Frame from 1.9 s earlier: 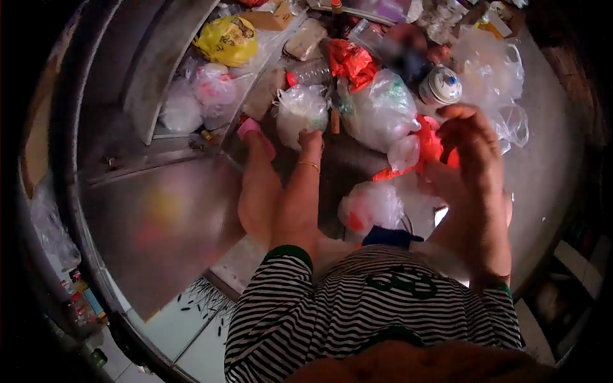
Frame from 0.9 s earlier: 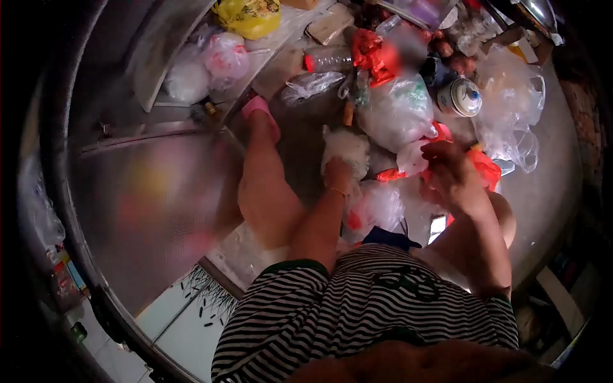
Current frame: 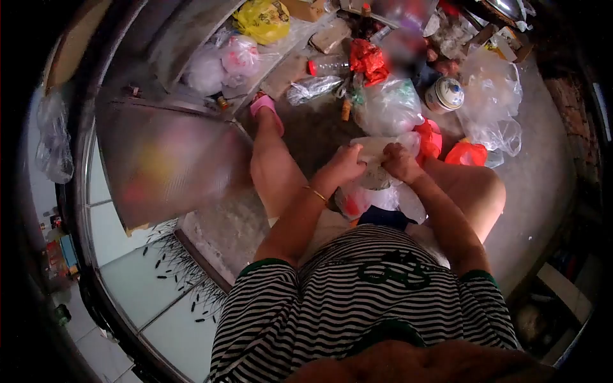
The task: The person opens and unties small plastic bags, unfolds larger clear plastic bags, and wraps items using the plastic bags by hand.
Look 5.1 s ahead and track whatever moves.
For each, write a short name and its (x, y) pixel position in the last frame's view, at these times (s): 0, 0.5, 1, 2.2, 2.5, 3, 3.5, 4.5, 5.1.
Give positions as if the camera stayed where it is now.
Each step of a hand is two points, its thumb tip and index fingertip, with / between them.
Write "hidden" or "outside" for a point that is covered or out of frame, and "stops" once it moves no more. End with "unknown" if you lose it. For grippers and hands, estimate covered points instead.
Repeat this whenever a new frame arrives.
translucent white carrier bag: (374, 158) (374, 161) (374, 153) (407, 143) (390, 163) (409, 159) (407, 148) (399, 123) (380, 119)
shiny folded clear plastic bags: hidden hidden hidden hidden hidden hidden hidden (409, 127) (416, 152)
left hand: (363, 163)/(361, 148) (358, 168)/(358, 159) (344, 146)/(344, 145) (369, 109)/(376, 101) (394, 131)/(405, 123) (433, 176)/(448, 148) (424, 182)/(450, 137) (378, 136)/(386, 106) (340, 102)/(335, 84)
right hand: (388, 159)/(386, 153) (389, 170)/(386, 162) (404, 157)/(404, 150) (456, 140)/(467, 123) (398, 159)/(382, 144) (367, 167)/(378, 132) (380, 149)/(386, 131) (413, 139)/(413, 119) (424, 138)/(419, 122)

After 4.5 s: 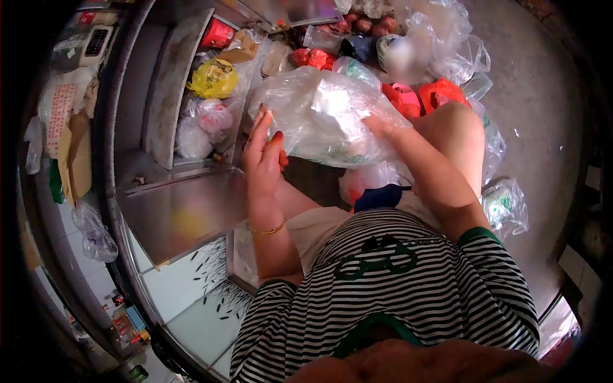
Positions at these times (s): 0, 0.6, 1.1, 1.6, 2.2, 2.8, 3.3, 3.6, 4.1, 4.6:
translucent white carrier bag: (302, 115) (302, 117) (306, 114) (308, 114) (319, 121) (307, 128) (325, 166) stops
shiny folded clear plastic bags: (337, 107) (348, 126) (369, 103) (393, 92) (422, 68) (430, 68) (386, 78) (378, 81) (345, 97) (314, 109)
left hand: (278, 138)/(273, 113) (263, 124)/(257, 112) (266, 133)/(263, 122) (261, 134)/(260, 125) (260, 140)/(251, 132) (273, 150)/(267, 144) (364, 137)/(341, 90) (373, 114)/(348, 68) (337, 106)/(337, 93) (287, 110)/(300, 102)
right hand: (344, 116)/(340, 98) (346, 110)/(337, 99) (385, 76)/(368, 69) (406, 63)/(388, 53) (436, 43)/(418, 30) (449, 49)/(428, 33) (411, 58)/(387, 49) (372, 76)/(360, 70) (362, 90)/(347, 89) (363, 83)/(349, 85)

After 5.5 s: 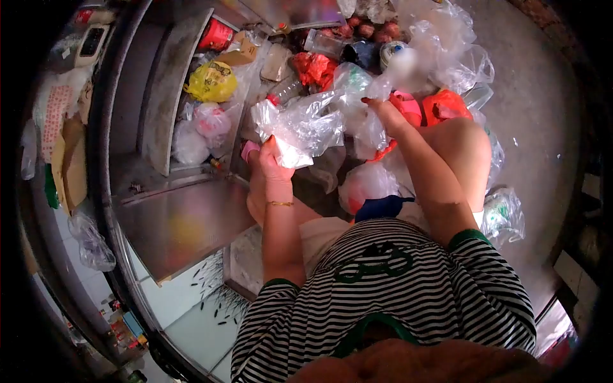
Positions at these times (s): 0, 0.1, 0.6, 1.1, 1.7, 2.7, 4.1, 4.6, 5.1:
shiny folded clear plastic bags: (299, 128) (297, 129) (298, 131) (313, 134) (331, 143) (332, 123) (369, 110) (364, 162) (362, 171)
thin clear plastic bag: (364, 123) (366, 123) (383, 140) (454, 229) stops
left hand: (270, 138)/(280, 122) (269, 140)/(279, 123) (268, 142)/(277, 126) (287, 145)/(299, 131) (301, 139)/(301, 122) (297, 138)/(309, 119) (325, 130)/(328, 121) (341, 133)/(345, 123) (343, 139)/(348, 132)
right hand: (367, 102)/(361, 101) (367, 108)/(367, 102) (383, 100)/(383, 102) (360, 98)/(358, 88) (394, 89)/(392, 75) (376, 125)/(368, 114) (356, 161)/(342, 137) (377, 137)/(367, 116) (378, 136)/(365, 122)

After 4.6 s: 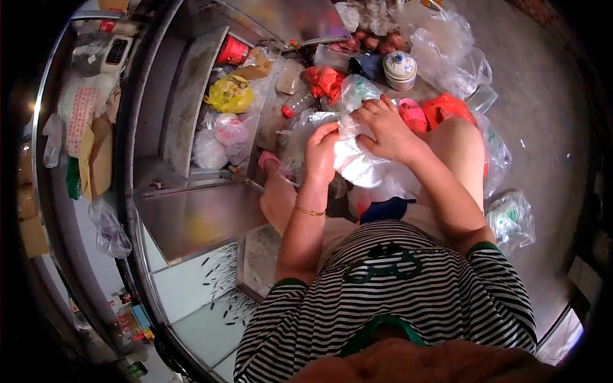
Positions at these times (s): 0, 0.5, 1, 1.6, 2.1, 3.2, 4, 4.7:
shiny folded clear plastic bags: (358, 158) (357, 166) (370, 161) (360, 160) (353, 151) (352, 142) (346, 140) (342, 136)
left hand: (337, 133)/(341, 125) (339, 139)/(344, 132) (352, 147)/(350, 132) (339, 136)/(344, 127) (334, 141)/(342, 134) (323, 128)/(326, 119) (318, 128)/(319, 117) (313, 124)/(313, 114)
right hand: (368, 134)/(357, 116) (368, 134)/(357, 122) (364, 130)/(358, 124) (362, 136)/(353, 126) (368, 131)/(354, 123) (372, 131)/(352, 109) (378, 149)/(353, 137) (364, 128)/(358, 117)

